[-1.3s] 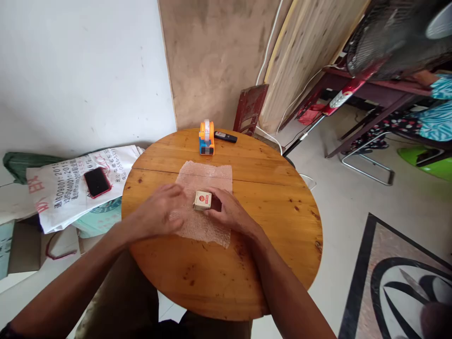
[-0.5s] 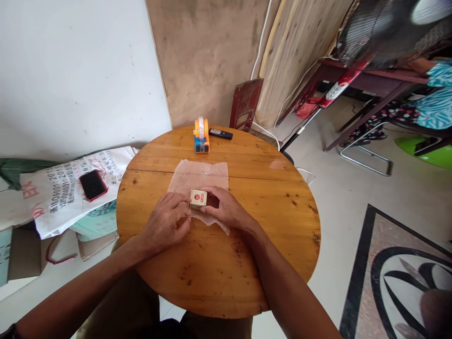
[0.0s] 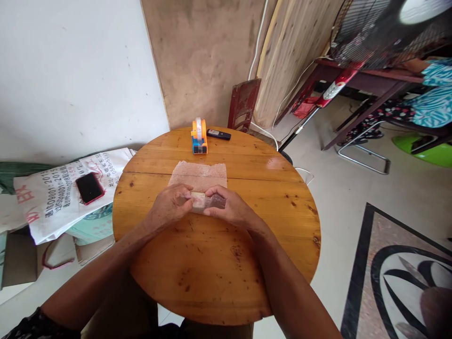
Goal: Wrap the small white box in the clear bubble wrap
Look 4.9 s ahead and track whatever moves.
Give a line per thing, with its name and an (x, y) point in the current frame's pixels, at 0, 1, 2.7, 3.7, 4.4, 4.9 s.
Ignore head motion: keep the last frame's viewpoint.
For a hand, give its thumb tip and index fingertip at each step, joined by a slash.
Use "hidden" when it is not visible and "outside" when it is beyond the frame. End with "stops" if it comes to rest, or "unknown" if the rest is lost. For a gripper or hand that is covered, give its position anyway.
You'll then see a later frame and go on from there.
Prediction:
left hand: (192, 198)/(189, 200) (192, 197)/(193, 194) (182, 198)/(179, 195) (184, 199)/(173, 203) (197, 200)/(188, 199) (199, 202)/(197, 205)
right hand: (205, 212)/(206, 198) (206, 196)/(212, 200) (199, 201)/(193, 197) (198, 201)/(194, 195) (198, 204)/(194, 196) (199, 204)/(199, 192)

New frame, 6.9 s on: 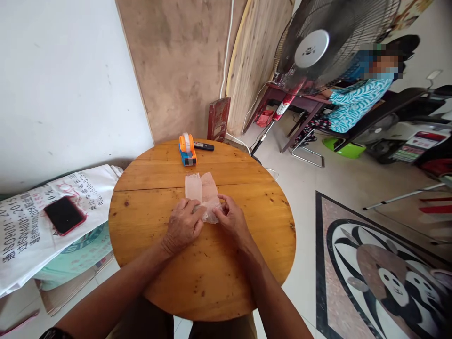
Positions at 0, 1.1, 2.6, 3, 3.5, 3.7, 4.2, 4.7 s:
left hand: (197, 216)/(206, 210) (196, 213)/(197, 202) (195, 218)/(202, 199) (198, 218)/(204, 205) stops
right hand: (214, 209)/(215, 196) (208, 222)/(201, 195) (204, 195)/(199, 196) (199, 194)/(194, 195) (198, 183)/(202, 184) (195, 185)/(204, 186) (196, 183)/(200, 180) (194, 183)/(195, 183)

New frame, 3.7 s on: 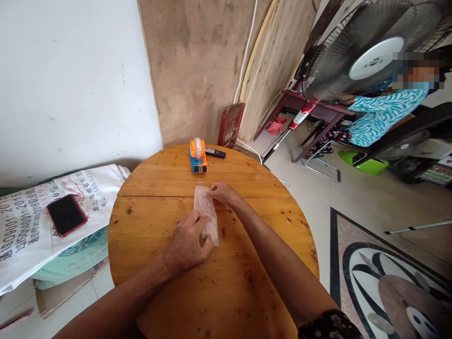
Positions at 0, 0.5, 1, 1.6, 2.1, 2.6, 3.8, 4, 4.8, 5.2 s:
clear bubble wrap sheet: (206, 215) (205, 214) (206, 214) (205, 214) (209, 218) (207, 231) (212, 229) stops
left hand: (205, 236)/(212, 220) (205, 235)/(213, 220) (206, 236)/(213, 222) (205, 235)/(214, 223) (204, 234)/(209, 222) (203, 234)/(205, 217) (210, 219)/(205, 225) unknown
right hand: (204, 195)/(213, 197) (205, 193)/(209, 190) (203, 194)/(204, 193) (203, 193)/(207, 194) (211, 206)/(215, 205) (215, 241)/(210, 242) (211, 213)/(211, 214) (211, 213)/(210, 214) (210, 228)/(209, 200) (215, 221)/(213, 199)

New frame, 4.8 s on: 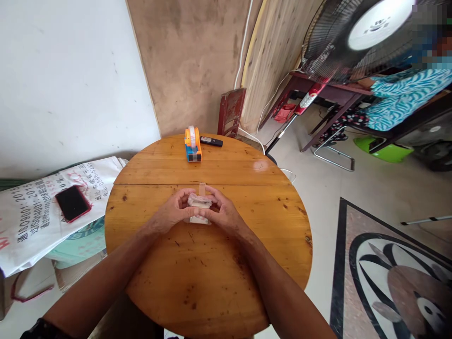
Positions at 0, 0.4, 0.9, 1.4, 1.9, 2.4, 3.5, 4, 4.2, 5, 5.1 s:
small white box with red logo: (200, 211) (200, 214) (202, 222) (202, 218) (201, 216) (199, 213) (197, 206) (201, 207) stops
clear bubble wrap sheet: (200, 208) (199, 211) (202, 219) (200, 218) (199, 216) (198, 214) (196, 207) (199, 207) stops
left hand: (200, 209)/(197, 195) (201, 215)/(208, 205) (203, 224)/(210, 211) (201, 214)/(206, 207) (199, 207)/(204, 203) (196, 205)/(202, 202) (194, 200)/(198, 197) (195, 203)/(197, 195) stops
right hand: (199, 212)/(201, 187) (203, 204)/(204, 185) (211, 197)/(210, 187) (209, 203)/(207, 204) (208, 206)/(203, 206) (205, 206)/(199, 208) (207, 209)/(202, 201) (201, 217)/(199, 192) (203, 220)/(201, 190) stops

